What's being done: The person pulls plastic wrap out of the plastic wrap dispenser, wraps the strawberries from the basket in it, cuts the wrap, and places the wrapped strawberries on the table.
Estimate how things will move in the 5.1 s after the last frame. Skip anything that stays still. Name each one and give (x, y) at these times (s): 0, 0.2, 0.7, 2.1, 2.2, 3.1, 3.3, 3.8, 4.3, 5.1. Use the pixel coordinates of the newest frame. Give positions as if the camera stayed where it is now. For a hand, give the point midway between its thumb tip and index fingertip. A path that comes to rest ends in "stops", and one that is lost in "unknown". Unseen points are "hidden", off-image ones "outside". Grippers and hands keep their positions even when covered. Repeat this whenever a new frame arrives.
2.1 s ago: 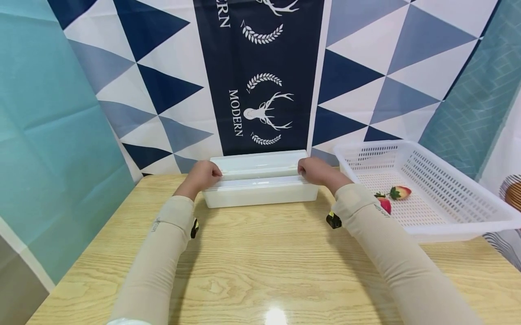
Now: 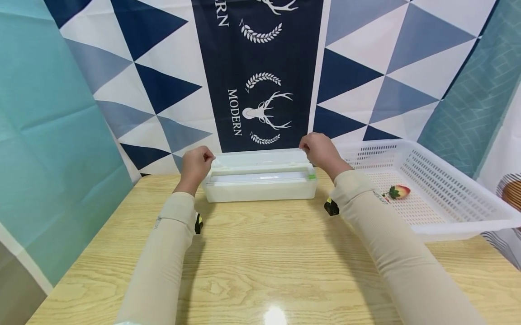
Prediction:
clear plastic wrap sheet: (260, 165) (260, 165) (259, 163) (258, 154) (258, 154) (258, 148) (258, 146) (256, 143) (256, 140) (255, 137)
left hand: (221, 158) (219, 157) (218, 152) (213, 141) (212, 139) (208, 129) (207, 127) (203, 122) (202, 116) (199, 107)
right hand: (312, 148) (312, 148) (312, 144) (315, 132) (315, 130) (317, 119) (317, 117) (317, 109) (318, 105) (320, 96)

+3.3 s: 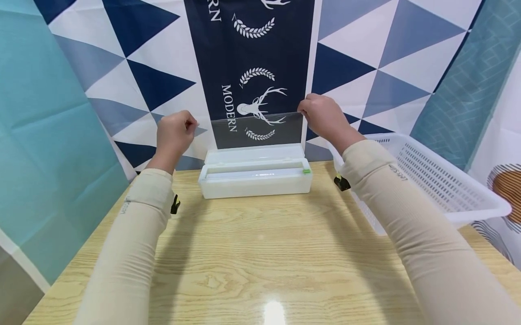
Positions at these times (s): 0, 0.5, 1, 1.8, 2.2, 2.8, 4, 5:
clear plastic wrap sheet: (252, 142) (251, 138) (251, 136) (250, 132) (250, 129) (249, 126) (249, 137) (252, 201)
left hand: (202, 123) (198, 118) (196, 112) (192, 103) (191, 99) (187, 92) (174, 117) (189, 222)
right hand: (311, 111) (310, 104) (311, 99) (313, 90) (314, 85) (316, 78) (326, 101) (334, 218)

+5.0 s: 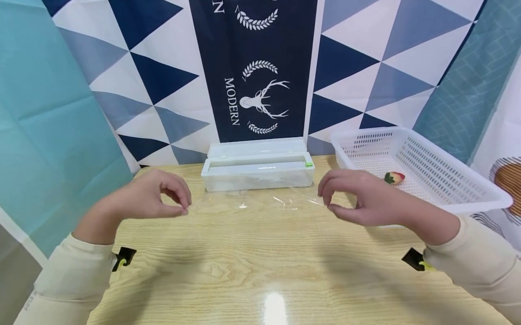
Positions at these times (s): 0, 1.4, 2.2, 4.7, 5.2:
clear plastic wrap sheet: (256, 191) (258, 218) (261, 213) stops
left hand: (196, 211) (210, 264) (241, 247) (276, 261) (275, 262)
right hand: (337, 207) (331, 263) (336, 251) unknown

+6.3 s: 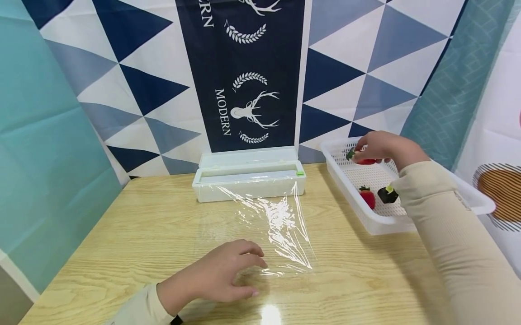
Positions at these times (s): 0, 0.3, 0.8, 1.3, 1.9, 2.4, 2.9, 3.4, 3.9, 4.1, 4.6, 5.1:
red strawberry with pale top: (364, 160) (351, 162) (330, 170) (311, 192) (279, 217) (255, 236) (253, 248) stops
left hand: (269, 279) (270, 281) (269, 283) (269, 283) (264, 279) (262, 275) (259, 274) (259, 275) (259, 275) (258, 274) (249, 272) (214, 282)
right hand: (362, 157) (352, 162) (334, 176) (315, 196) (289, 225) (265, 242) (259, 253) (259, 256) (257, 255) (257, 254) (270, 250) (324, 274)

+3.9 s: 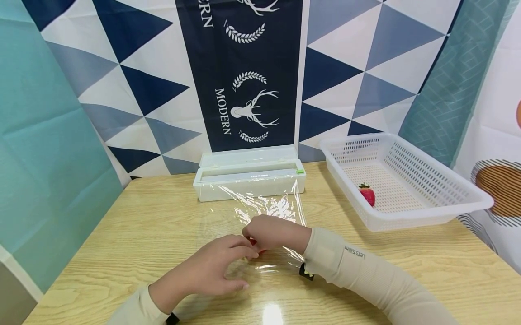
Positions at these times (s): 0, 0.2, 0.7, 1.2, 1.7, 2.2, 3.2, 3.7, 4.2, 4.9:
clear plastic wrap sheet: (248, 214) (248, 214) (248, 214) (248, 214) (252, 228) (251, 227) (252, 218) stops
left hand: (261, 271) (260, 271) (251, 269) (216, 279) (206, 278) (202, 272) (206, 247) stops
right hand: (259, 252) (259, 252) (271, 247) (325, 270) (330, 264) (325, 263) (318, 231) (316, 239) (318, 240) (317, 236)

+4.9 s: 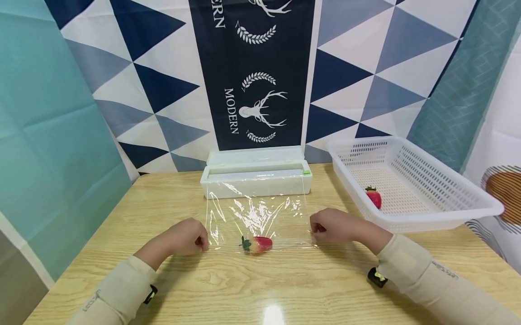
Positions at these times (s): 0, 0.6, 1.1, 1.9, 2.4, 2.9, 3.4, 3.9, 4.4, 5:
clear plastic wrap sheet: (259, 217) (257, 210) (257, 209) (257, 204) (257, 201) stops
red strawberry with pale top: (259, 245) (258, 245) (258, 245) (258, 235) (259, 231) (258, 226) (259, 224) (259, 215) (259, 208) (257, 209)
left hand: (211, 247) (255, 252) (259, 252) (258, 234) (259, 225) (260, 222) (260, 224) (260, 213) (258, 203) (233, 206)
right hand: (322, 237) (280, 247) (277, 245) (274, 231) (274, 224) (275, 223) (273, 225) (274, 212) (279, 201) (305, 203)

